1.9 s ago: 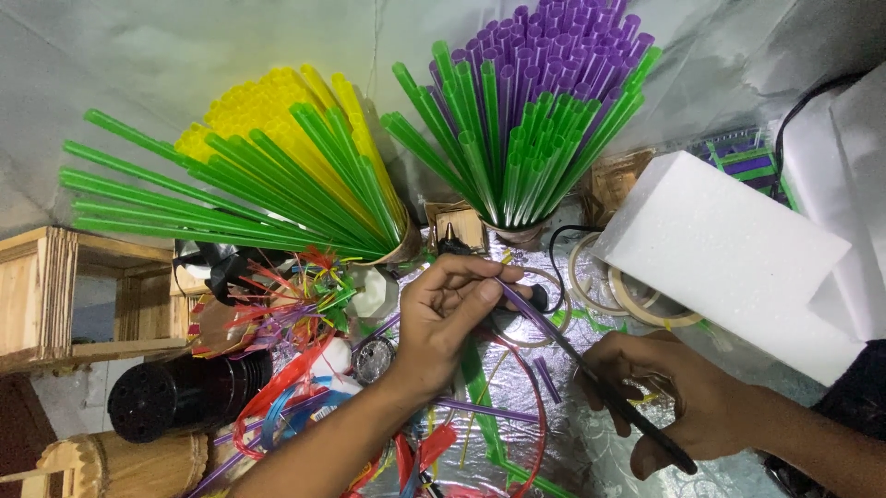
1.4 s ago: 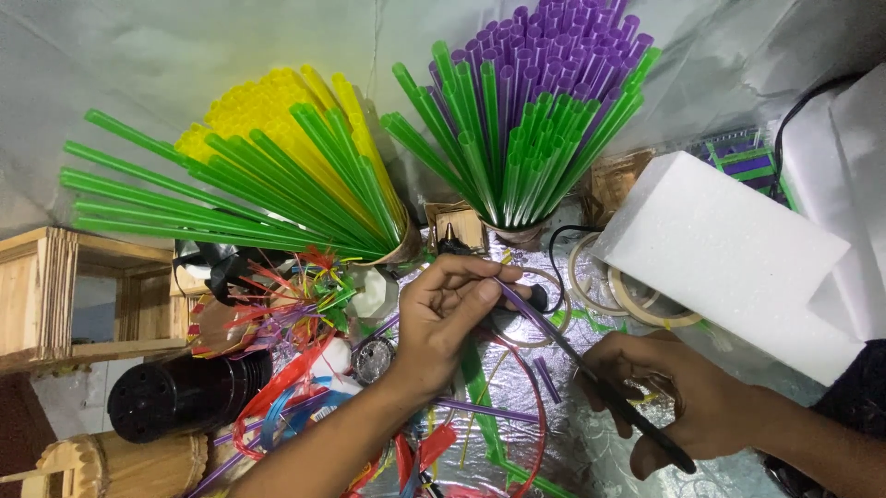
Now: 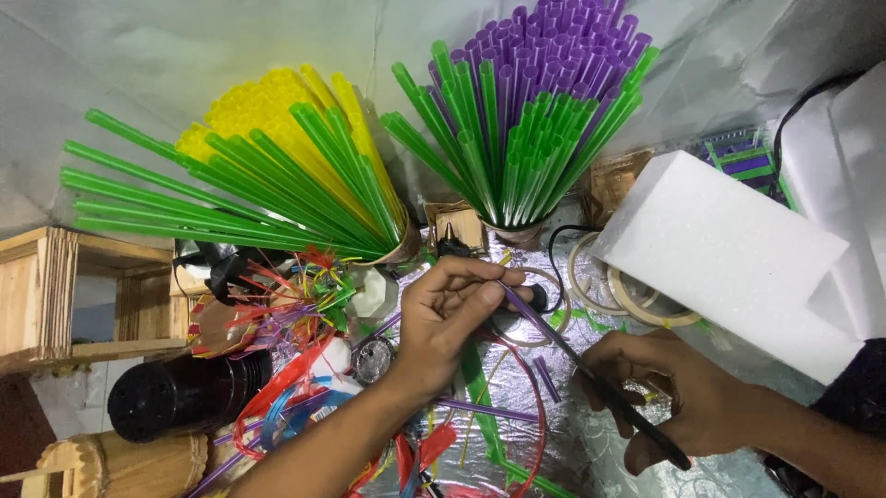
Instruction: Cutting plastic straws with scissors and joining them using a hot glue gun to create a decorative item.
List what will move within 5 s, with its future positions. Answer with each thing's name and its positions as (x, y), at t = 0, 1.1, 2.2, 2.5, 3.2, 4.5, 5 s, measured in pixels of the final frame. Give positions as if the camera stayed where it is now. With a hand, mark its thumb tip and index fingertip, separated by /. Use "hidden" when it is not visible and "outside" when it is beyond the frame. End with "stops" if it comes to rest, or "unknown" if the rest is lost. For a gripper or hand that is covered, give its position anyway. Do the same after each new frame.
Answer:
left hand: (498, 293)/(500, 275) (500, 296)/(502, 279) (505, 299)/(507, 282) (499, 294)/(509, 276) (509, 299)/(504, 256) (515, 303)/(514, 266) (501, 295)/(512, 269)
right hand: (633, 470)/(585, 386) (622, 467)/(580, 378) (625, 470)/(582, 377) (619, 466)/(583, 379) (621, 469)/(585, 381) (616, 468)/(584, 381) (612, 465)/(582, 380)

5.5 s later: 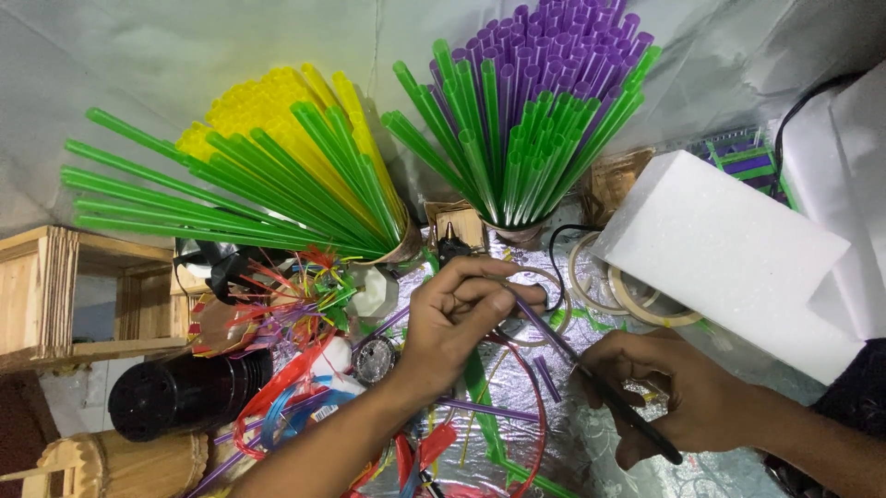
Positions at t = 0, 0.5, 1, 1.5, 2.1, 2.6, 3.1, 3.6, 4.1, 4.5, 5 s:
short purple straw piece: (536, 318) (538, 318) (538, 318) (539, 319) (539, 319) (540, 321) (542, 321) (540, 318) (537, 317) (518, 299) (512, 298)
left hand: (510, 298)/(516, 272) (515, 303)/(518, 278) (514, 302)/(517, 277) (514, 302)/(517, 277) (515, 302)/(520, 277) (518, 306)/(524, 281) (522, 310)/(526, 282) (519, 309)/(523, 278) (514, 302)/(516, 274) (491, 285)/(493, 265) (479, 282)/(485, 264)
right hand: (613, 464)/(582, 380) (614, 467)/(583, 383) (611, 465)/(582, 381) (611, 462)/(582, 379) (626, 469)/(582, 383) (625, 473)/(583, 386) (614, 466)/(581, 380) (636, 468)/(582, 383) (639, 470)/(584, 388) (648, 479)/(588, 393) (649, 481)/(592, 397)

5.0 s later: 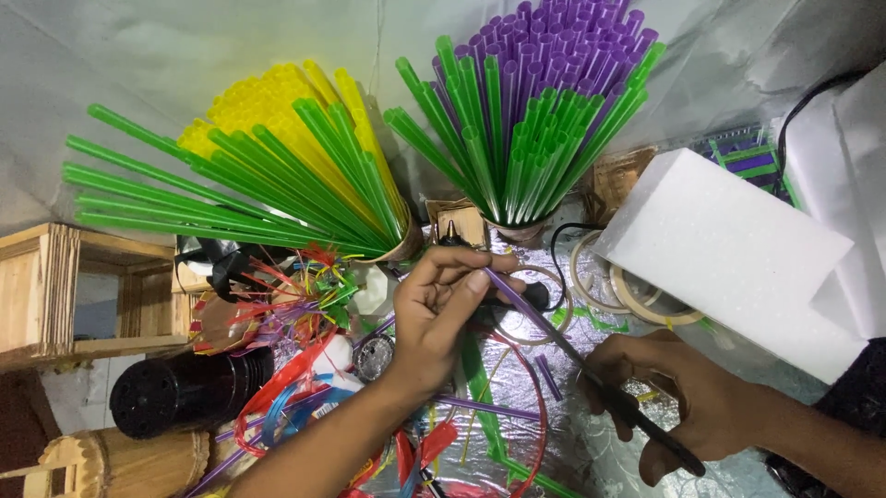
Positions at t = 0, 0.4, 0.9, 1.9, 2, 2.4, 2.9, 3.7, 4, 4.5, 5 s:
left hand: (481, 280)/(486, 262) (486, 281)/(492, 263) (494, 285)/(500, 272) (486, 279)/(495, 268) (485, 284)/(495, 273) stops

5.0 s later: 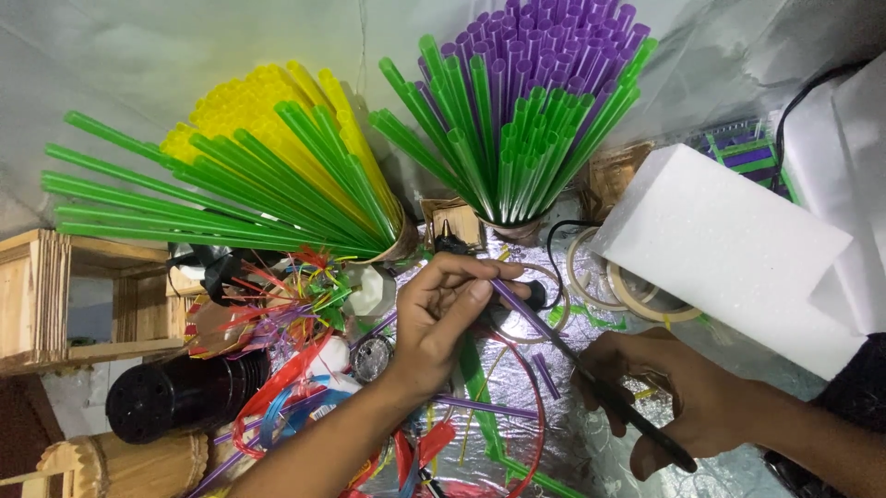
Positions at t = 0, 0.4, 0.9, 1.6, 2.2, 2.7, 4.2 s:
right hand: (645, 472)/(589, 396) (641, 473)/(586, 393) (641, 472)/(583, 392) (638, 474)/(587, 395) (646, 477)/(585, 391) (637, 474)/(583, 386) (620, 465)/(584, 380)

